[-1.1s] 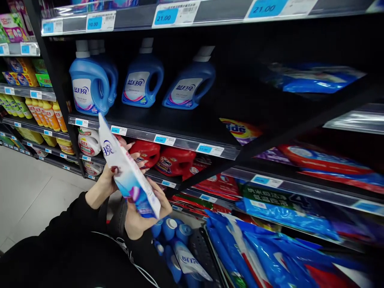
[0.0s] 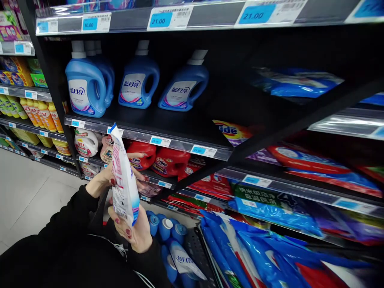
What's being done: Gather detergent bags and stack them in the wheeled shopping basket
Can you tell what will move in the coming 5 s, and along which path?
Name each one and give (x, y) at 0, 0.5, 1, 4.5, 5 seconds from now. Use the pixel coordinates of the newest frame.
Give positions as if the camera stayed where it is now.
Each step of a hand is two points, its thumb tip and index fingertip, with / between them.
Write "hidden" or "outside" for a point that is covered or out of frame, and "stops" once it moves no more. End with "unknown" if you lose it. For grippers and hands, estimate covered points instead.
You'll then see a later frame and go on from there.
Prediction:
white and blue detergent refill pouch: (124, 178) (132, 162) (132, 166) hidden hidden
left hand: (120, 180)/(138, 163) (132, 162)/(127, 153) (134, 164)/(132, 152) unknown
right hand: (126, 195)/(112, 203) (134, 203)/(138, 179) (134, 193)/(135, 179) outside unknown

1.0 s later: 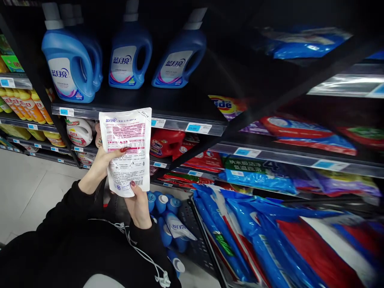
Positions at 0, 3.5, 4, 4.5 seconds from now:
red and white detergent bag: hidden (374, 250) outside outside
right hand: (130, 178)/(132, 164) (333, 265)/(315, 255) unknown

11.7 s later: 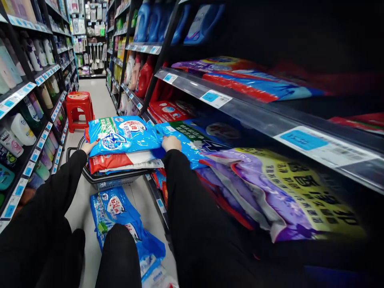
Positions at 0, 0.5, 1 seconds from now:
left hand: (102, 142)/(98, 143) (90, 160)/(83, 160) (89, 274)/(89, 278)
right hand: (164, 139)/(166, 142) (150, 194)/(152, 197) (129, 214)/(129, 216)

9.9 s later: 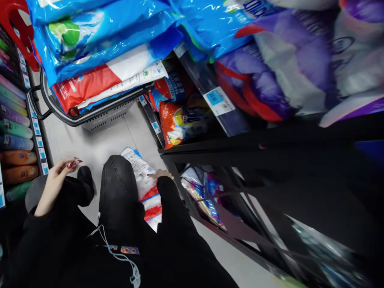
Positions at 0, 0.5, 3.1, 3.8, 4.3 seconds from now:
red detergent bag with white printed back: (140, 171) (135, 156) outside stops
red and white detergent bag: (151, 202) (151, 202) (140, 167) (227, 139) outside
left hand: (72, 162)/(75, 159) (91, 171)/(89, 161) (63, 151)/(63, 149) (119, 166)/(129, 143) outside
right hand: (147, 173)/(154, 174) (142, 162)/(142, 162) (143, 175)/(140, 183) unknown

